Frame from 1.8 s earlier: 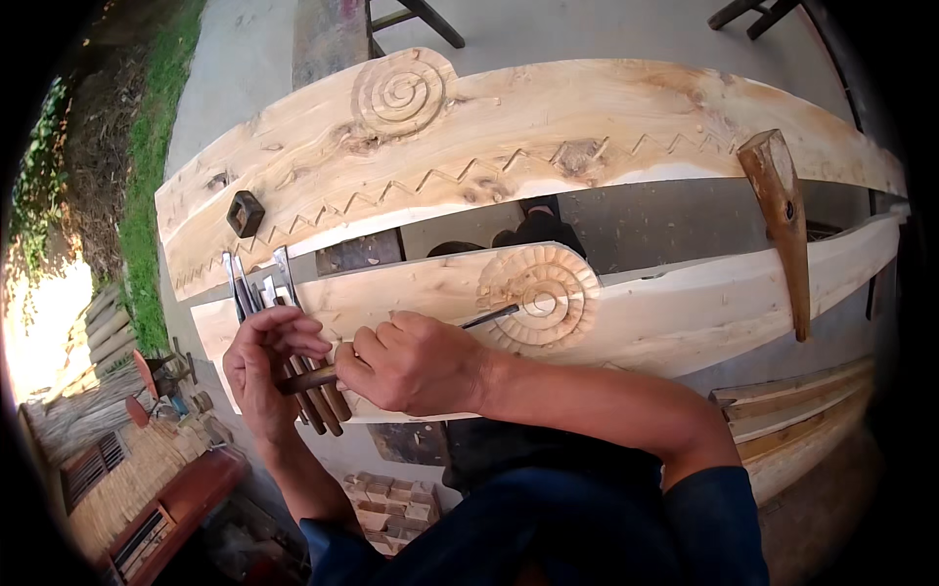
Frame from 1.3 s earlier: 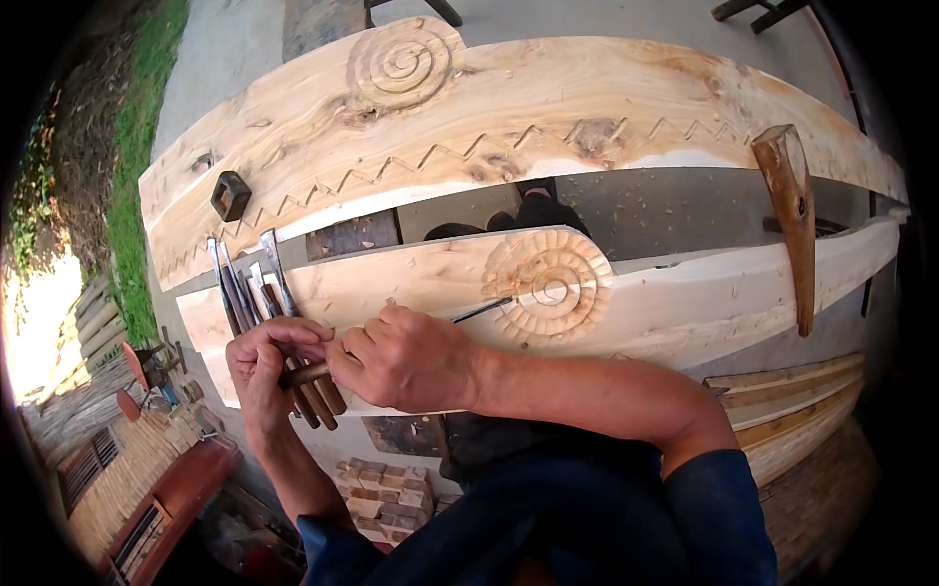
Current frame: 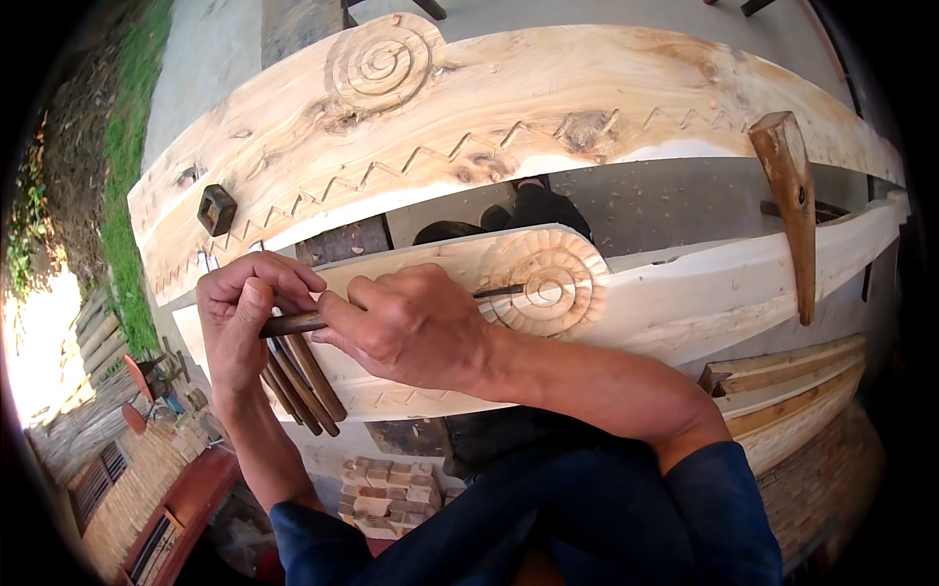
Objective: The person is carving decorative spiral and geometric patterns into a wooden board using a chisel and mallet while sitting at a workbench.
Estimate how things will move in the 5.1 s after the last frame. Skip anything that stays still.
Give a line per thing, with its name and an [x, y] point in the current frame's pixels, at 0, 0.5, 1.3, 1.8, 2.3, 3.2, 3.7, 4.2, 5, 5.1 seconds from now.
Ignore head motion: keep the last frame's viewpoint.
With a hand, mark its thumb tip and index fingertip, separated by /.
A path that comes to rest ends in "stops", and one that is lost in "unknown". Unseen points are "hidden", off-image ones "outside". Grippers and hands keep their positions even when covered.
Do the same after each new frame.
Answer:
narrow carving chisel with wooden handle: [390, 308] [391, 347] [392, 348] [390, 338] [383, 333] [401, 374] [404, 367] [403, 367] [407, 359] [409, 357]
left hand: [257, 282]/[301, 292] [243, 371]/[308, 345] [250, 375]/[311, 354] [245, 350]/[304, 340] [134, 372]/[215, 304] [221, 448]/[332, 381] [225, 436]/[335, 378] [233, 430]/[335, 376] [203, 429]/[307, 340] [198, 432]/[297, 341]
right hand: [333, 338]/[349, 313] [350, 369]/[347, 345] [351, 380]/[356, 357] [341, 377]/[346, 350] [345, 365]/[359, 345] [367, 401]/[376, 384] [365, 408]/[373, 383] [362, 410]/[374, 384] [366, 401]/[382, 374] [366, 400]/[384, 374]

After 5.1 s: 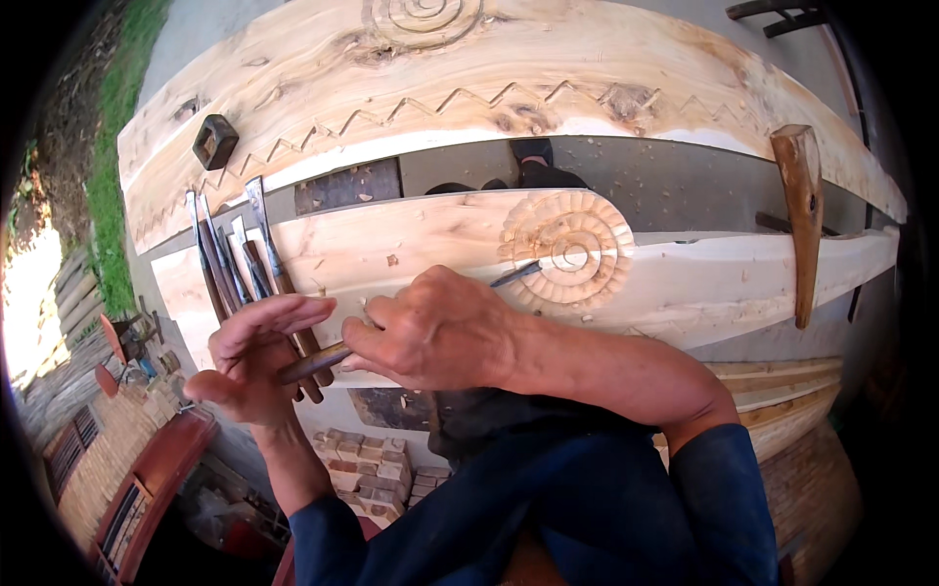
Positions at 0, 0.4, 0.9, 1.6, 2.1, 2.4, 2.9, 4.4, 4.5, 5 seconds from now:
narrow carving chisel with wooden handle: [409, 321] [402, 323] [405, 307] [450, 376] [452, 373] [451, 368] [466, 374] [454, 367] [452, 366] [463, 383]
left hand: [170, 398]/[285, 298] [156, 405]/[259, 301] [181, 406]/[295, 294] [330, 482]/[399, 383] [336, 465]/[401, 380] [292, 435]/[381, 376] [299, 437]/[389, 377] [296, 427]/[383, 384] [298, 419]/[382, 380] [328, 472]/[396, 403]
right hand: [358, 367]/[380, 338] [358, 366]/[381, 336] [360, 354]/[373, 327] [426, 411]/[439, 403] [425, 411]/[439, 399] [421, 405]/[434, 397] [429, 402]/[454, 399] [421, 409]/[432, 393] [422, 408]/[435, 391] [433, 412]/[448, 400]

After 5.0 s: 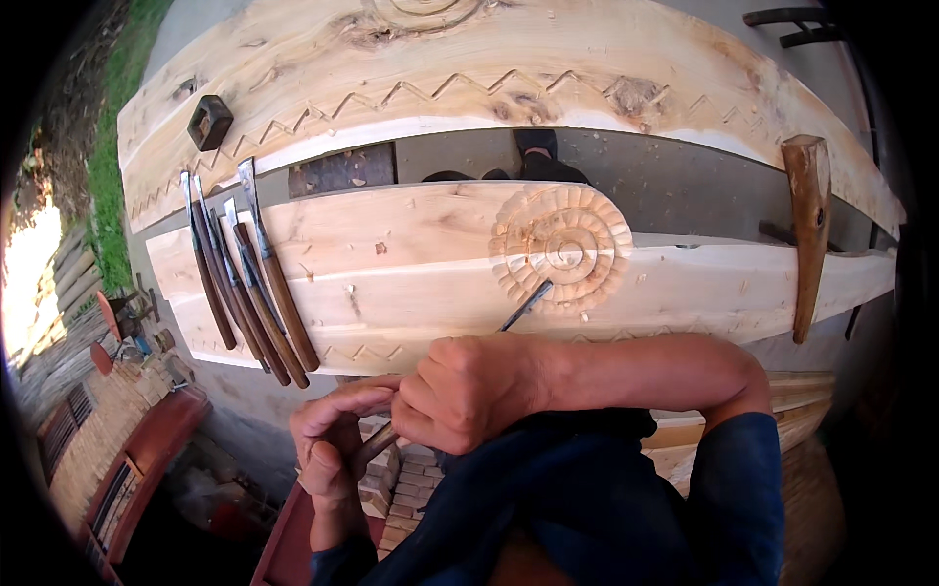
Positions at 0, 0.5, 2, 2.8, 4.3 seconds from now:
narrow carving chisel with wooden handle: [450, 377] [444, 372] [443, 368] [413, 333] [481, 388]
left hand: [309, 460]/[383, 393] [304, 458]/[376, 392] [302, 429]/[360, 373] [254, 366]/[324, 322] [399, 507]/[419, 405]
right hand: [420, 404]/[435, 393] [417, 404]/[432, 398] [417, 395]/[431, 389] [368, 378]/[387, 349] [451, 464]/[469, 420]

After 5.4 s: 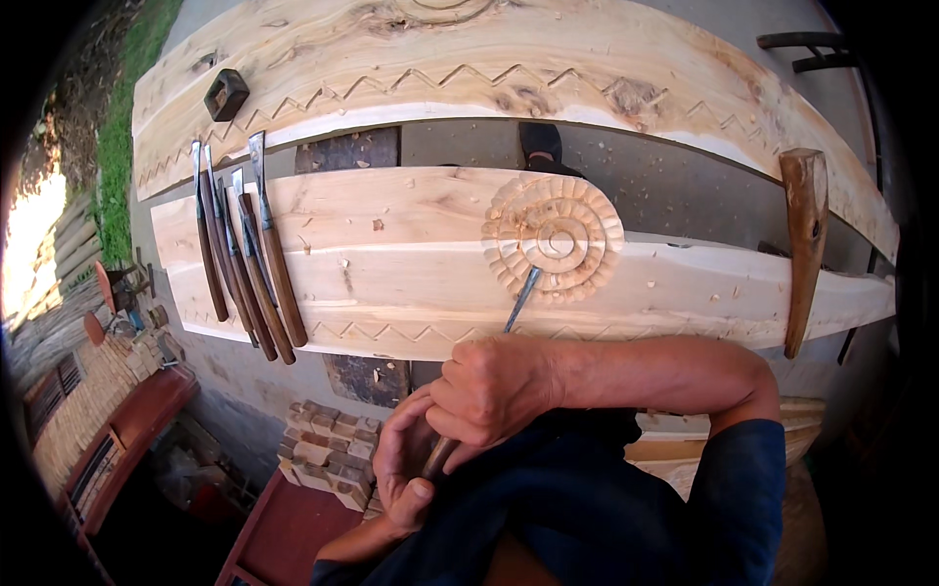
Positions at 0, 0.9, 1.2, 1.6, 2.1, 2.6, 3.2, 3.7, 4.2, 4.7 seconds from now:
left hand: [424, 487]/[428, 394] [421, 504]/[412, 396] [419, 501]/[410, 394] [425, 501]/[406, 393] [420, 507]/[407, 395] [432, 467]/[411, 380] [443, 494]/[425, 403] [443, 489]/[424, 400] [448, 488]/[439, 397] [444, 501]/[432, 397]
right hand: [464, 450]/[475, 406] [442, 462]/[471, 411] [436, 462]/[470, 410] [437, 459]/[471, 409] [432, 461]/[468, 409] [444, 446]/[479, 395] [446, 459]/[471, 412] [446, 460]/[471, 408] [460, 463]/[477, 408] [457, 468]/[482, 409]

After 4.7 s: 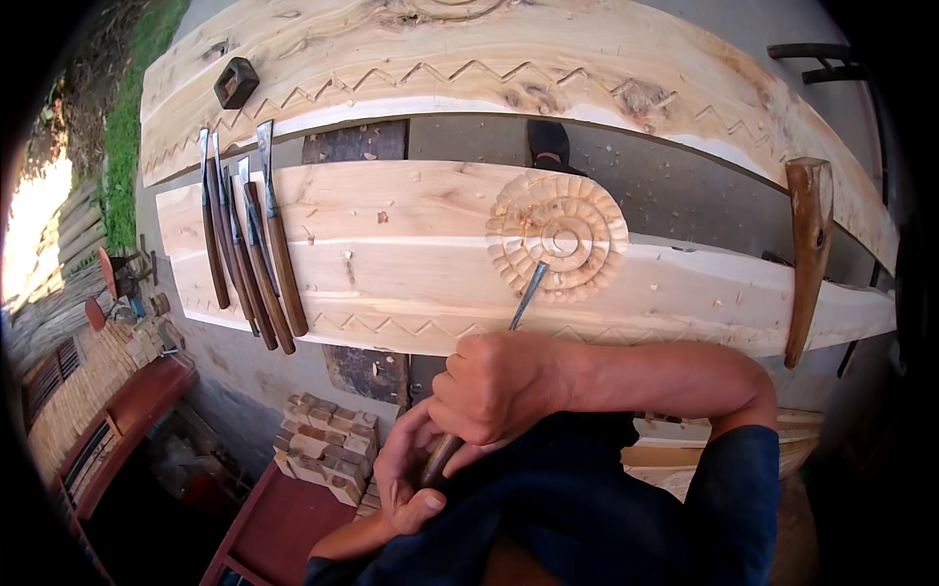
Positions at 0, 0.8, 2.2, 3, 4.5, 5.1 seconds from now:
narrow carving chisel with wooden handle: [487, 375] [467, 346] [469, 350] [442, 322] [568, 148] [273, 65]
left hand: [438, 497]/[430, 392] [395, 441]/[394, 360] [411, 448]/[404, 371] [334, 387]/[349, 329] [563, 291]/[542, 244] [549, 303]/[535, 274]
right hand: [453, 464]/[479, 406] [421, 421]/[455, 377] [419, 422]/[457, 378] [394, 378]/[421, 345] [538, 106]/[509, 70] [218, 96]/[257, 77]

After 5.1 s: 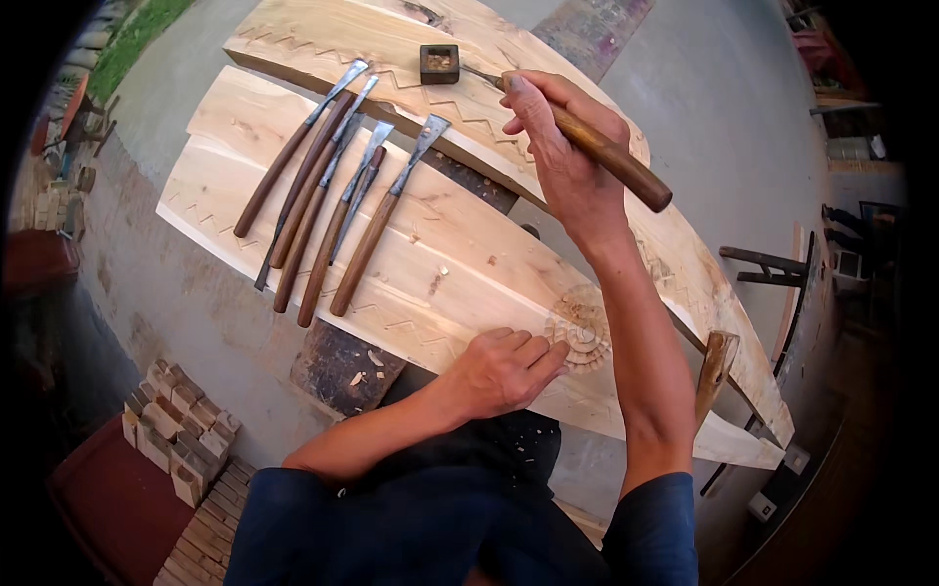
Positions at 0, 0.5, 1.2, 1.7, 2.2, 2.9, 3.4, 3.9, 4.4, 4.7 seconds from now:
narrow carving chisel with wooden handle: [560, 123] [542, 443] [522, 432] [526, 431] [523, 428] [525, 422] [524, 430] [523, 429] stops
left hand: [557, 368]/[565, 345] [539, 396]/[574, 382] [537, 401]/[535, 392] [541, 405]/[533, 391] [547, 415]/[529, 398] [549, 411]/[537, 394] [547, 413]/[528, 403] [545, 404]/[526, 401] [527, 402]/[529, 396] [523, 401]/[529, 395]
right hand: [520, 96]/[516, 101] [517, 455]/[544, 427] [453, 495]/[478, 487] [457, 499]/[487, 490] [447, 504]/[484, 491] [451, 486]/[480, 481] [444, 497]/[482, 496] [446, 497]/[483, 494] [446, 492]/[481, 488] [444, 489]/[480, 484]

